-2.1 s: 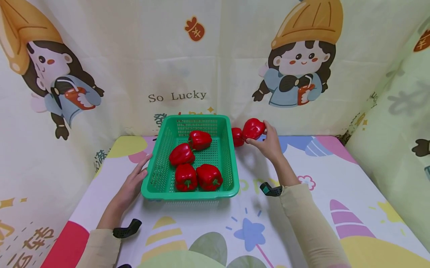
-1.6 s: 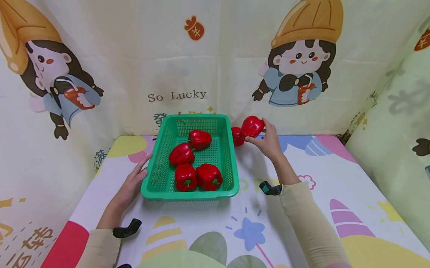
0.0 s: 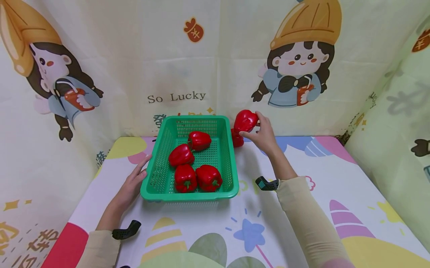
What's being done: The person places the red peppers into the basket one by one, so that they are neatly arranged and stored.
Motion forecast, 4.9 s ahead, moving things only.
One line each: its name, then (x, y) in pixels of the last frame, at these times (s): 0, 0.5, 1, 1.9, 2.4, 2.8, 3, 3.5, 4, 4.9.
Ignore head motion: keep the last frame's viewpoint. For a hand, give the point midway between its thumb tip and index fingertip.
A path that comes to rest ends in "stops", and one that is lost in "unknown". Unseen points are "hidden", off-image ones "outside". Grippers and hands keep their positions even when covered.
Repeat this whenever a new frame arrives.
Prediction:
red bell pepper: (245, 121) (242, 120) (236, 119) (230, 120) (225, 120) (223, 120) (222, 120) (221, 120) (219, 121) (212, 147)
right hand: (248, 122) (245, 121) (239, 119) (233, 119) (229, 119) (227, 119) (226, 119) (223, 119) (222, 119) (227, 119)

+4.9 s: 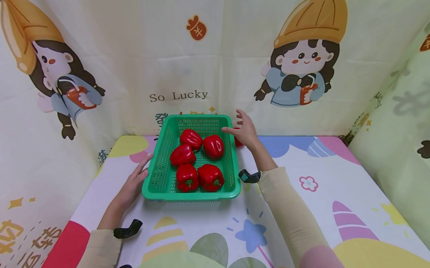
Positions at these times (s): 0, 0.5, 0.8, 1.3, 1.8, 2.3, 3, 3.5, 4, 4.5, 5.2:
right hand: (230, 118) (233, 120) (236, 120) (239, 122) (239, 125) (241, 127) (242, 131) (242, 132) (243, 131) (241, 134) (243, 137)

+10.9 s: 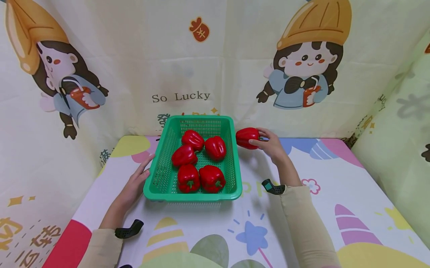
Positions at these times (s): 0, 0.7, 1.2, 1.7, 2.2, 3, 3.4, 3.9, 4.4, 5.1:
red bell pepper: (247, 138) (249, 136) (248, 135) (249, 133) (246, 133) (242, 134) (239, 135) (236, 137) (231, 141) (207, 159)
right hand: (254, 134) (257, 132) (257, 131) (258, 129) (255, 129) (250, 130) (247, 132) (243, 133) (237, 136) (235, 137)

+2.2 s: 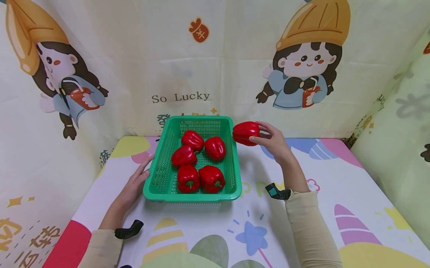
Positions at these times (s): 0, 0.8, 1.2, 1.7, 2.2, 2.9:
red bell pepper: (246, 133) (242, 134) (239, 136) (236, 138) (231, 141) (206, 159)
right hand: (254, 130) (250, 131) (246, 132) (242, 133) (237, 137) (235, 138)

